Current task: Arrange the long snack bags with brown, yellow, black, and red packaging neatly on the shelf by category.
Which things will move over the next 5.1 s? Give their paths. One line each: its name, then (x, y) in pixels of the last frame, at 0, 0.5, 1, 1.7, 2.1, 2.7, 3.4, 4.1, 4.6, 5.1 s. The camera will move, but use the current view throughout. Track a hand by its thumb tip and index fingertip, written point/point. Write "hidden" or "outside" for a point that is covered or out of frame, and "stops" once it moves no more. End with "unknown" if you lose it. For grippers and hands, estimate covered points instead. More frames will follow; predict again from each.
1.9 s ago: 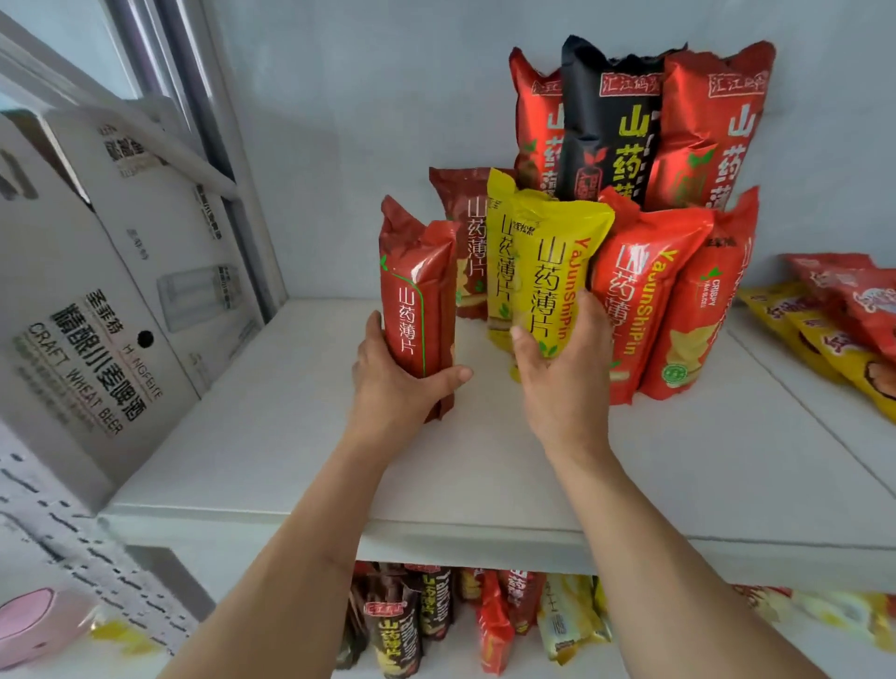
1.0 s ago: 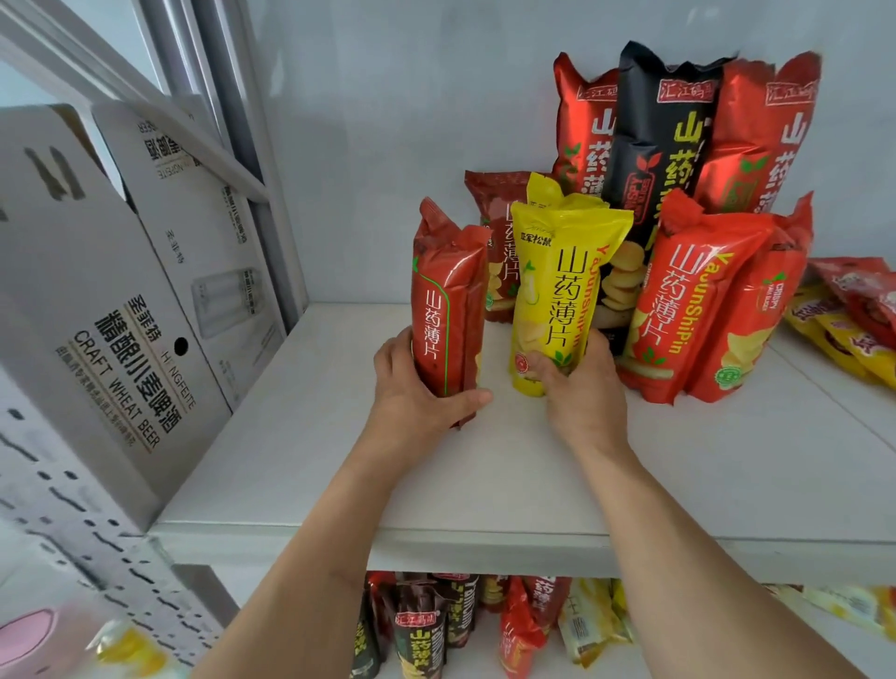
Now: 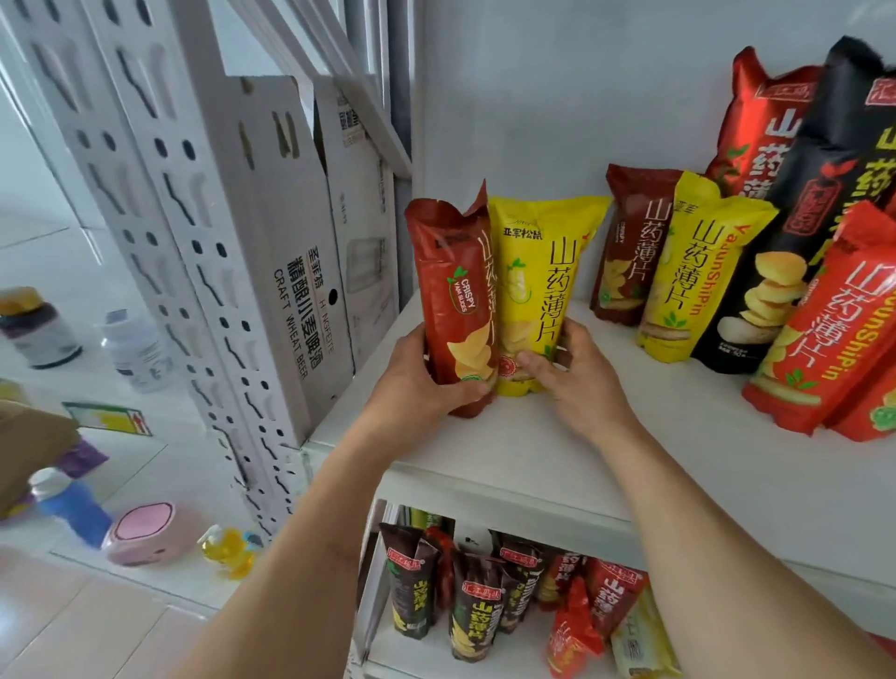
brown yam chip bag: (456, 301) (387, 312) (400, 314) (406, 329) stops
yellow yam chip bag: (539, 291) (506, 288) (495, 289) stops
short red yam chip bag: (833, 322) (833, 322) (833, 322) (833, 322) (833, 322) (846, 316) (745, 335) (588, 338) (538, 341) (510, 327)
short red yam chip bag: (875, 399) (875, 399) (875, 399) (875, 399) (875, 399) outside outside (733, 344) (667, 333) (625, 316)
left hand: (494, 386)/(451, 325) (410, 408)/(385, 348) (423, 410)/(385, 359) (616, 453)/(598, 426) (801, 404)/(765, 354) outside/(820, 319) (783, 380)/(719, 343) (612, 416)/(531, 338) (573, 434)/(489, 367) (545, 418)/(455, 361)
right hand: (514, 352)/(541, 316) (478, 348)/(503, 309) (502, 368)/(535, 329) (683, 428)/(676, 419) (881, 397)/(875, 387) (884, 406)/outside (821, 423)/(825, 373) (648, 417)/(652, 363) (596, 407)/(616, 349) (551, 389)/(576, 336)

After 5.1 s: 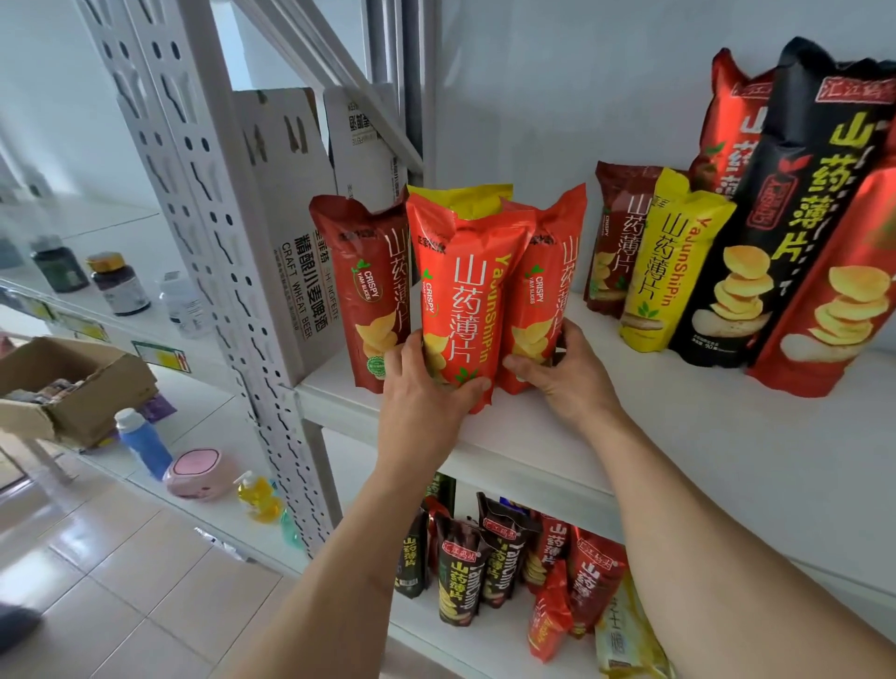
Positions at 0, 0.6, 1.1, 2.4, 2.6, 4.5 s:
short red yam chip bag: (463, 298) (529, 316) stops
short red yam chip bag: (543, 287) (581, 204) stops
brown yam chip bag: (620, 235) (620, 235) (620, 235) (602, 245) (607, 245) (544, 330)
yellow yam chip bag: (669, 262) (669, 262) (669, 262) (648, 261) (663, 272) (650, 335)
left hand: (488, 379)/(419, 326) (580, 389)/(570, 369) (686, 275)/(661, 254) (629, 206)/(626, 191) (638, 219)/(632, 191) (584, 298)/(561, 256)
right hand: (501, 356)/(537, 315) (619, 367)/(625, 352) (682, 336)/(701, 311) (619, 302)/(667, 298) (637, 315)/(671, 299) (617, 405)/(645, 350)

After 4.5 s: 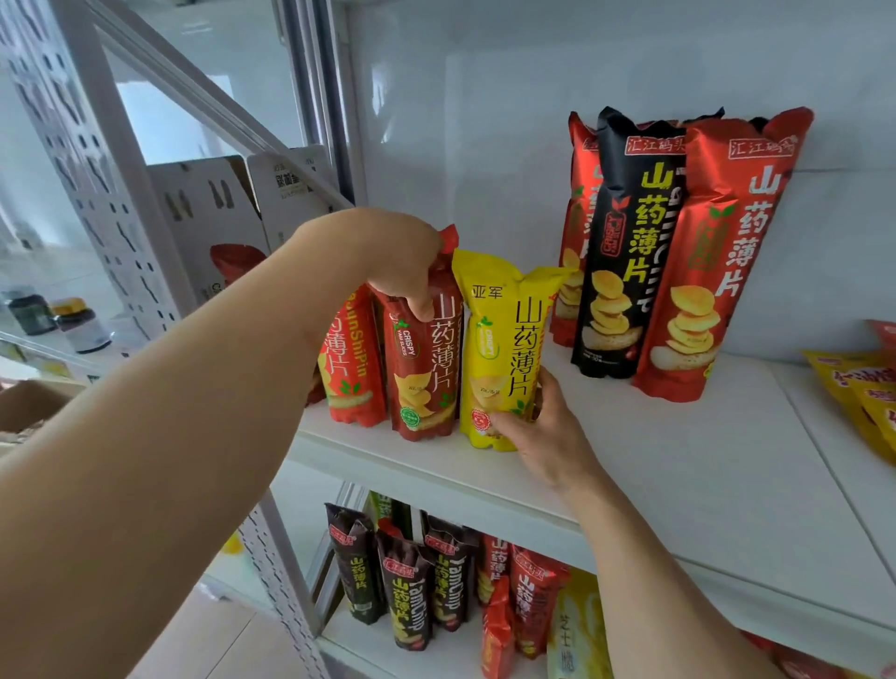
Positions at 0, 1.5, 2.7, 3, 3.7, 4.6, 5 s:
yellow yam chip bag: (503, 350) (484, 348) stops
tall black yam chip bag: (630, 245) (630, 245) (604, 237) (559, 234) (548, 232) (479, 226) (479, 226)
tall black yam chip bag: hidden hidden hidden (691, 236) (691, 236) (690, 240) (626, 250)
tall red yam chip bag: (717, 256) (717, 256) (721, 256) (728, 257) (760, 260) (806, 260) (775, 260)
left hand: (437, 321)/(428, 287) (669, 288)/(624, 256) (621, 298)/(576, 277) (581, 298)/(532, 282) (607, 295)/(555, 268) (701, 302)/(661, 276) (644, 313)/(594, 285)
right hand: (482, 411)/(511, 364) (708, 326)/(734, 311) (668, 333)/(715, 302) (674, 334)/(723, 303) (703, 332)/(755, 306) (745, 331)/(796, 304) (723, 334)/(775, 306)

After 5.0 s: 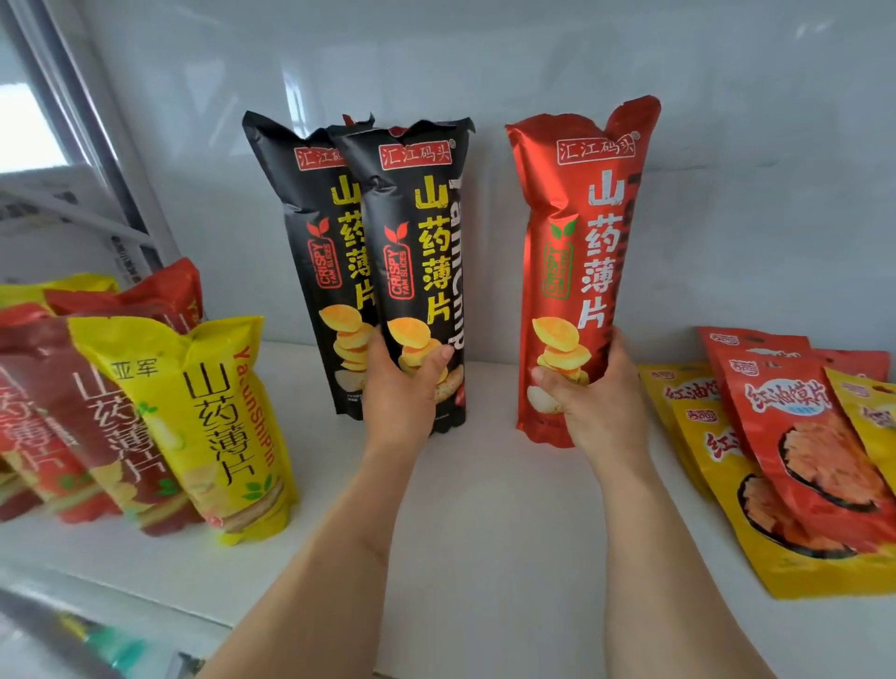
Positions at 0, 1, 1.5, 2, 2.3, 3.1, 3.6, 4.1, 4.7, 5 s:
tall black yam chip bag: (416, 273) (319, 266) stops
tall red yam chip bag: (577, 273) (530, 279) (535, 283) (542, 284) (558, 288) (584, 295) (568, 286) (566, 280) (563, 271) (565, 270)
tall red yam chip bag: (402, 244) (402, 244) (406, 236) (413, 246) (440, 251) (526, 250) (516, 247) (502, 250) stops
left hand: (446, 345)/(394, 315) (367, 333)/(292, 321) (432, 304)/(388, 283) (426, 278)/(387, 281) (457, 293)/(418, 294) (521, 329)/(515, 320) (494, 300)/(526, 306) (538, 322)/(516, 287) (543, 340)/(526, 309) (520, 365)/(503, 333)
right hand: (530, 363)/(587, 324) (485, 373)/(538, 327) (490, 387)/(543, 332) (499, 387)/(552, 332) (503, 394)/(555, 341) (522, 404)/(576, 365) (509, 381)/(569, 350) (509, 400)/(557, 357) (514, 406)/(561, 369) (528, 429)/(584, 401)

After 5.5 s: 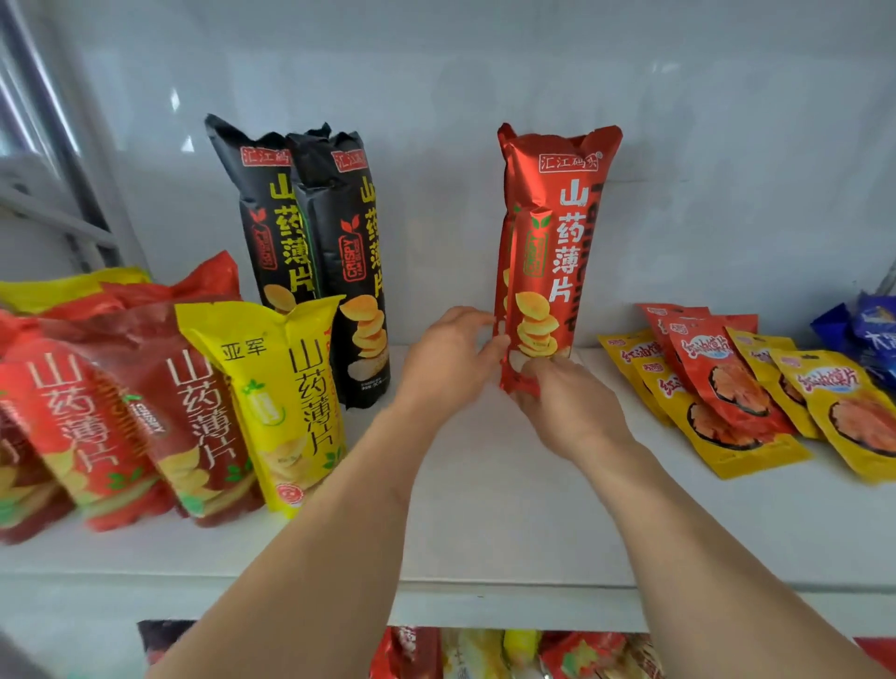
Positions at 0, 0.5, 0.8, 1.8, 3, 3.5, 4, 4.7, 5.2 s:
tall black yam chip bag: (266, 231) (266, 231) (266, 231) (307, 237) (415, 130) stops
tall black yam chip bag: (347, 266) (347, 266) (347, 266) (364, 248) (467, 285) (464, 277) (458, 270) (461, 262) (464, 263)
left hand: (503, 331)/(492, 313) (441, 245)/(434, 209) (350, 161)/(357, 132) (316, 156)/(303, 149) (355, 89)/(374, 131) (419, 272)/(456, 312) (441, 280)/(438, 278) (443, 279)/(446, 283) (432, 305)/(439, 310)
right hand: (511, 384)/(520, 369) (438, 328)/(450, 304) (357, 296)/(384, 259) (331, 344)/(372, 292) (430, 391)/(496, 337) (436, 406)/(490, 357) (433, 398)/(483, 351) (435, 383)/(492, 346) (443, 393)/(493, 354)

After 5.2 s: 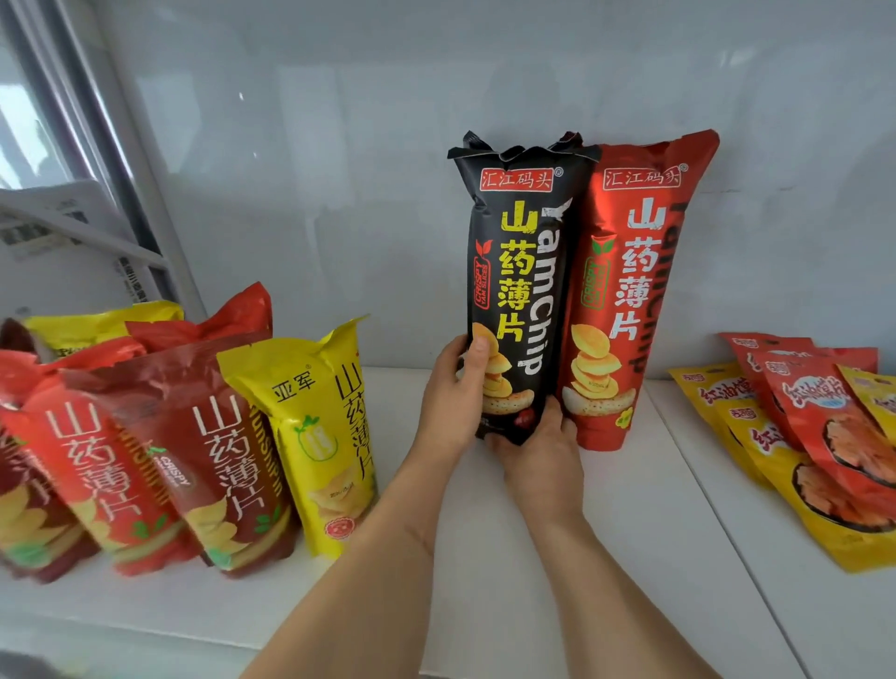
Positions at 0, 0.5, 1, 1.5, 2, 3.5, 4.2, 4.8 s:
yellow yam chip bag: (98, 329) (98, 329) (98, 329) (98, 329) (98, 329) (157, 144) (401, 390) (405, 412)
yellow yam chip bag: (315, 437) (315, 437) (315, 437) (302, 452) (290, 464) (372, 432) (464, 467) (479, 467)
left hand: (479, 336)/(488, 340) (452, 446)/(443, 428) (282, 509)/(317, 499) (160, 438)/(192, 461) outside/(20, 248) (85, 28)/(122, 41) (400, 281)/(408, 285) (371, 352)/(408, 354)
right hand: (489, 432)/(548, 388) (487, 465)/(502, 442) (317, 488)/(335, 465) (237, 490)/(340, 395) (218, 397)/(350, 299) (307, 457)/(402, 355) (383, 492)/(504, 393) (408, 551)/(505, 434)

